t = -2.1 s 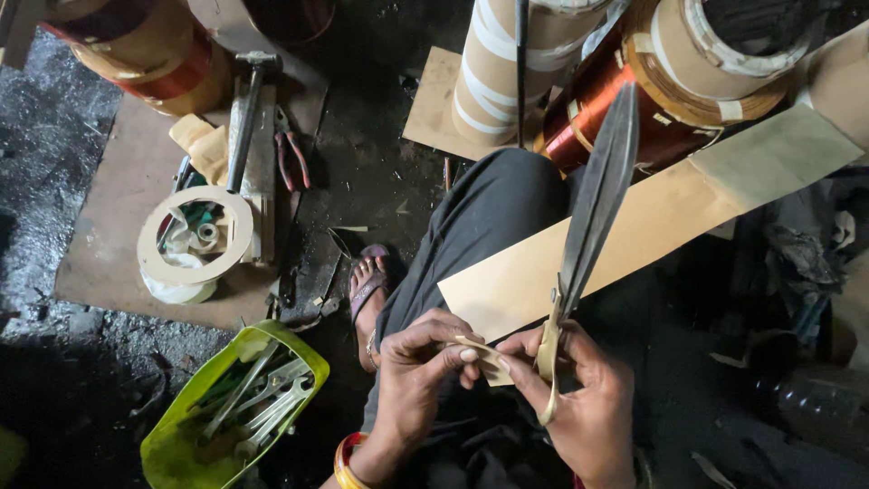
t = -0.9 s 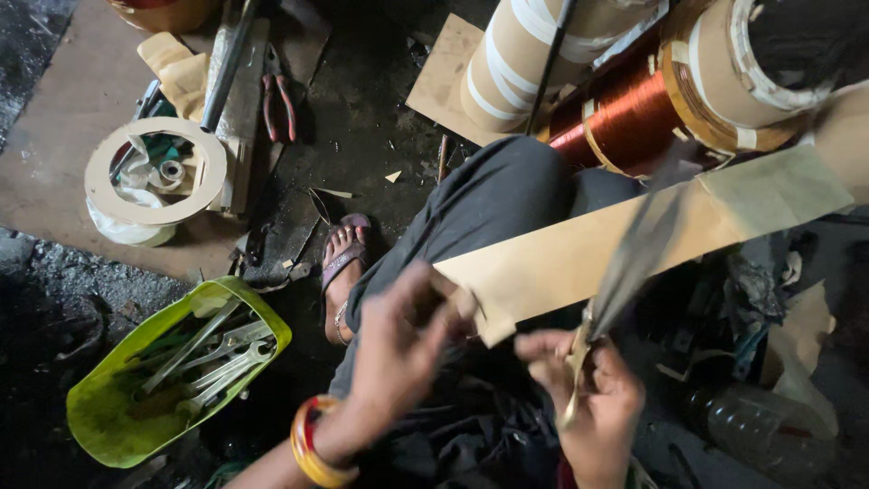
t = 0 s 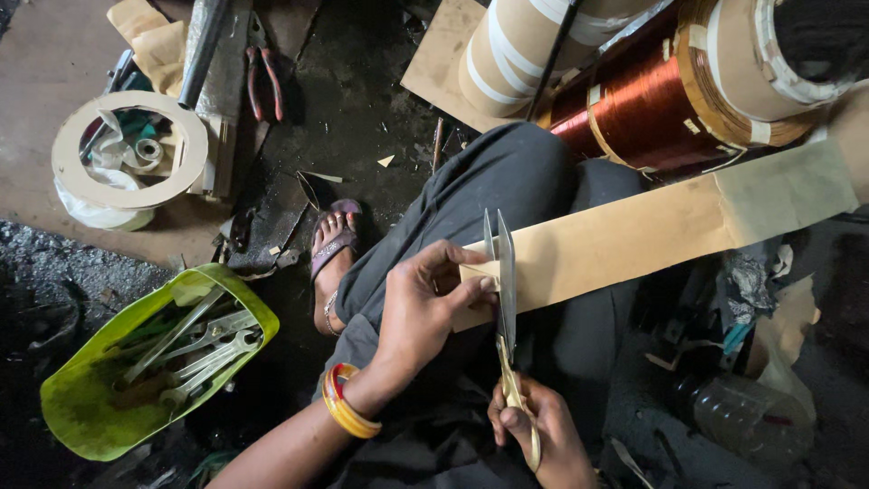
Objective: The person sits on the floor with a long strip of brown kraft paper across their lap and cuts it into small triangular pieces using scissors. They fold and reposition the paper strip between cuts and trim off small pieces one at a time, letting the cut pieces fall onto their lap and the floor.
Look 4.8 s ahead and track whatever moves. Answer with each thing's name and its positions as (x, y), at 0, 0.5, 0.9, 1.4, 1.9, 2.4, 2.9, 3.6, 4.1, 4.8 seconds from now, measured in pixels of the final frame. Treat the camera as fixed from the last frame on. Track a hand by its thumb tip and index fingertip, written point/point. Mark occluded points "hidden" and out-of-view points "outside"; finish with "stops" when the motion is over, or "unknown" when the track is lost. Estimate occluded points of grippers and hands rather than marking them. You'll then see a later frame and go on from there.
large brass-handled scissors: (506, 333) (539, 321) (645, 298) (589, 256) (712, 294) (701, 306) (665, 349) (663, 302) (510, 342) (502, 337)
small kraft paper piece: (481, 274) (482, 279) (488, 337) (495, 350) (501, 335) (497, 342) (504, 325) (504, 317) (494, 236) (496, 245)
left hand: (485, 281)/(484, 265) (467, 270)/(478, 266) (476, 305)/(497, 286) (499, 353)/(508, 288) (492, 380)/(491, 304) (474, 360)/(485, 340) (495, 343)/(507, 321) (491, 330)/(494, 317) (484, 271)/(465, 225) (477, 288)/(475, 276)
right hand: (502, 408)/(498, 407) (508, 392)/(514, 386) (523, 382)/(565, 346) (520, 341)/(540, 332) (546, 333)/(579, 333) (557, 340)/(580, 343) (538, 354)/(572, 351) (548, 371)/(551, 362) (529, 417)/(513, 421) (517, 404)/(499, 411)

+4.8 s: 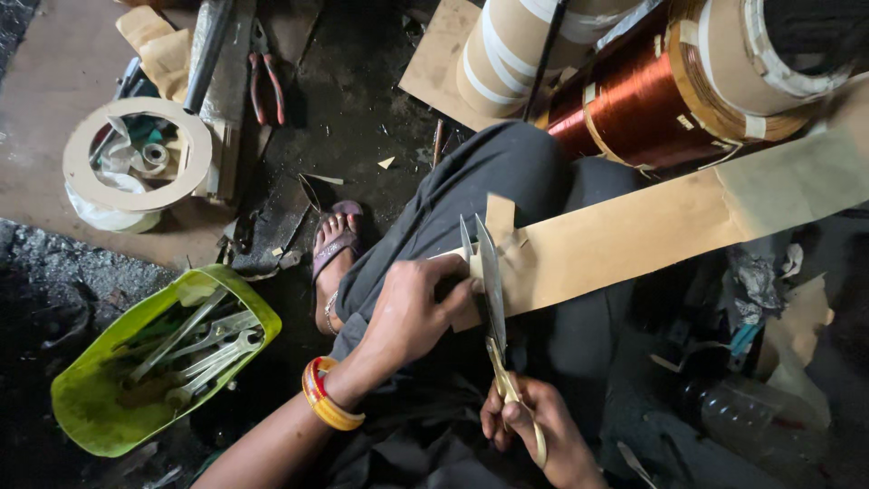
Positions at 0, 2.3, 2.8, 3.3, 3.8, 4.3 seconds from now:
large brass-handled scissors: (498, 337) (599, 234) (568, 278) (539, 320) (511, 360) (503, 356)
long kraft paper strip: (652, 224) (652, 224) (640, 244) (628, 262) (631, 235) (632, 231)
small kraft paper piece: (489, 244) (248, 77) (224, 68) (200, 60) (175, 52) (175, 52)
left hand: (471, 288)/(469, 276) (266, 137)/(236, 114) (428, 225)/(429, 174) (448, 214)/(439, 213) (465, 246)/(455, 261) (464, 252)/(440, 263)
right hand: (512, 404)/(496, 411) (524, 336)/(524, 328) unknown

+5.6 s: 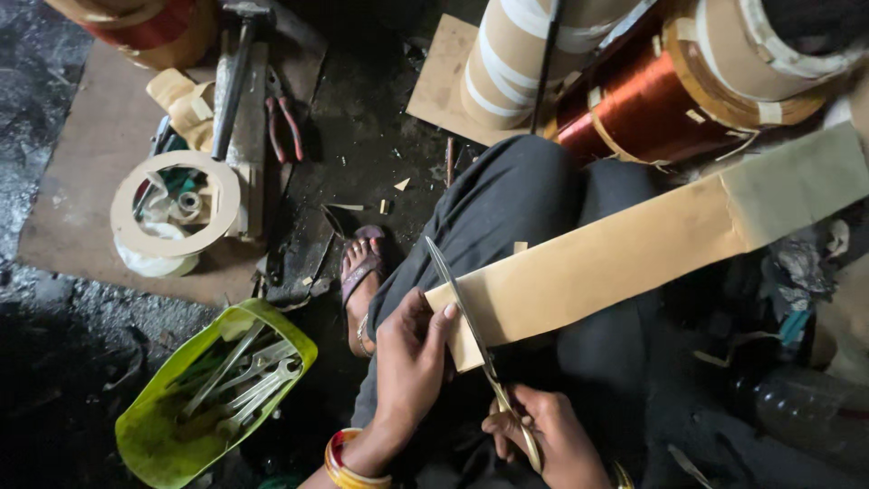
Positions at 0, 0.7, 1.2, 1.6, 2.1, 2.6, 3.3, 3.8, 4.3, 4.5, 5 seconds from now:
large brass-handled scissors: (485, 356) (527, 353) (518, 345) (510, 344) (512, 334) (609, 288) (611, 300) (530, 325) (526, 330) (526, 329) (548, 328)
small kraft paper piece: hidden (470, 287) (488, 310) (484, 311) (476, 328) (513, 368) (526, 377) (480, 276) (495, 268) (498, 271) (496, 286)
left hand: (455, 308)/(455, 318) (466, 264)/(455, 263) (493, 278)/(484, 283) (489, 280)/(481, 283) (482, 294)/(477, 307) (502, 363)/(511, 359) (519, 375)/(515, 367) (474, 278)/(459, 237) (495, 272)/(505, 251) (498, 277)/(507, 256) (486, 276)/(501, 273)
right hand: (490, 414)/(493, 415) (552, 423)/(533, 423) (531, 421)/(523, 420) (508, 404)/(514, 414) (505, 398)/(515, 406) (532, 367)/(549, 361) (539, 378)/(554, 368) (546, 396)/(523, 395) (529, 402)/(518, 399) (527, 397)/(516, 398) (534, 402)/(538, 396)

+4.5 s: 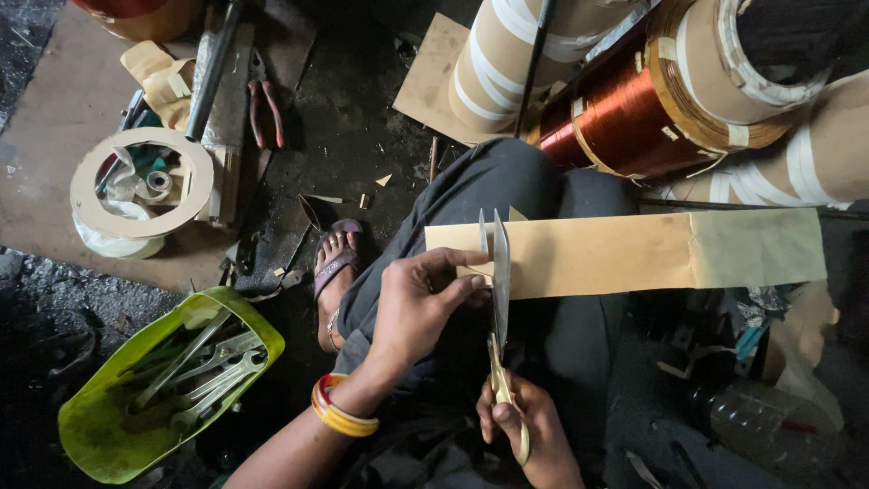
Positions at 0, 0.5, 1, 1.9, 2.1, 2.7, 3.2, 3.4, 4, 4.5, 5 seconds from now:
large brass-handled scissors: (498, 333) (520, 332) (647, 369) (678, 357) (686, 364) (677, 341) (630, 320) (683, 350) (538, 321) (503, 341) (500, 345)
small kraft paper piece: (474, 273) (470, 287) (453, 376) (476, 359) (497, 358) (483, 348) (487, 370) (499, 379) (451, 210) (481, 229) (475, 233)
left hand: (474, 278)/(484, 258) (461, 276)/(476, 275) (451, 306)/(485, 306) (462, 368)/(464, 324) (476, 379)/(459, 321) (455, 344)/(466, 347) (475, 371)/(480, 351) (481, 385)/(488, 369) (444, 253)/(437, 220) (473, 259)/(457, 241) (472, 261)/(463, 261)
right hand: (494, 400)/(484, 401) (501, 405)/(505, 399) (489, 405)/(533, 379) (519, 361)/(550, 359) (522, 357)/(554, 360) (521, 367)/(550, 362) (516, 367)/(548, 357) (530, 365)/(559, 362) (563, 412)/(516, 402) (507, 401)/(500, 408) (499, 408)/(498, 415)

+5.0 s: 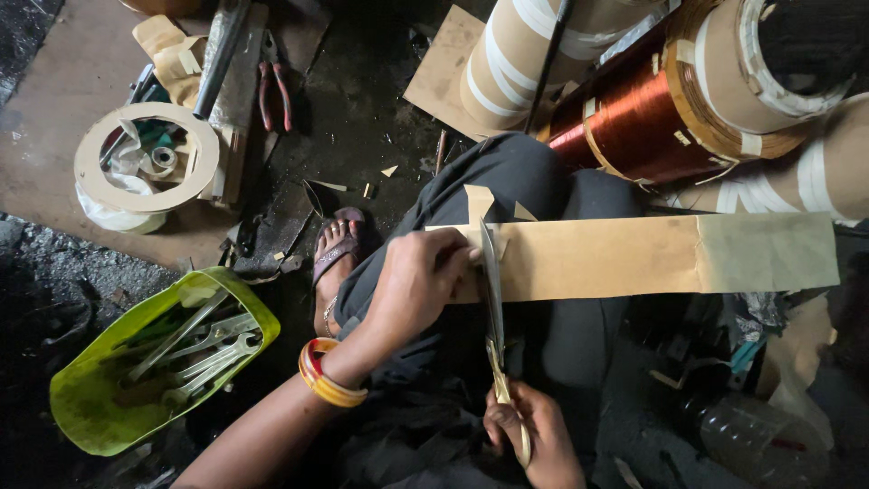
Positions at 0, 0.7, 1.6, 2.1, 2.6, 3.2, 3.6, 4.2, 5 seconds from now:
large brass-handled scissors: (496, 340) (494, 324) (493, 319) (490, 317) (495, 310) (488, 309) (487, 305) (647, 289) (526, 304)
left hand: (474, 252)/(464, 252) (472, 269)/(469, 261) (474, 273)/(468, 268) (473, 270)/(467, 264) (478, 276)/(469, 275) (472, 274)/(462, 277) (470, 270)/(461, 276) (483, 292)/(477, 288) (365, 120)/(366, 102)
right hand: (492, 402)/(490, 410) (492, 388)/(485, 395) (488, 383)/(484, 388) (490, 379)/(481, 385) (494, 372)/(467, 378) (490, 374)/(461, 380) (482, 370)/(464, 382) (525, 346)/(538, 338) (541, 368)/(512, 375)

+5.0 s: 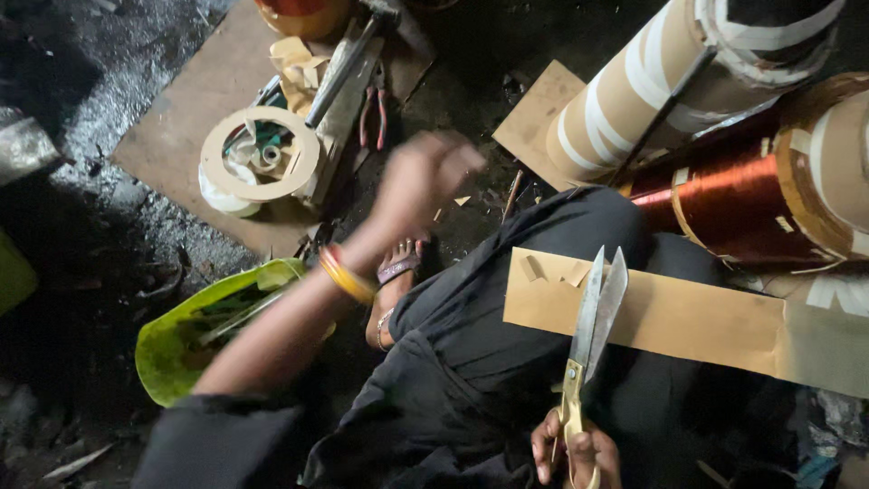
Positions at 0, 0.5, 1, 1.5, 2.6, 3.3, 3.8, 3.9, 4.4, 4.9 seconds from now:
large brass-handled scissors: (580, 360) (594, 401) (523, 427) (560, 432) (550, 399) (545, 391) (544, 385) (540, 385) (509, 370) (549, 390)
long kraft paper strip: (699, 322) (735, 363) (716, 332) (718, 291) (697, 323) (706, 325) (723, 349) (723, 351) (714, 323) (718, 331)
small kraft paper piece: hidden hidden hidden hidden hidden hidden hidden hidden (490, 350) (525, 297)
left hand: (467, 158)/(470, 142) (506, 291)/(547, 266) (533, 270)/(520, 276) (537, 251)/(532, 257) (536, 286)/(524, 293) (535, 291)/(512, 301) (532, 313)/(514, 318) (531, 317)/(510, 325) (489, 320)/(475, 331) (523, 274)/(517, 266)
right hand: (586, 430)/(550, 430) (575, 465)/(553, 462) outside outside (545, 474)/(531, 468) (525, 449)/(522, 455) (517, 441)/(519, 449) (516, 442)/(517, 451) (504, 431)/(493, 441) (552, 460)/(530, 460)

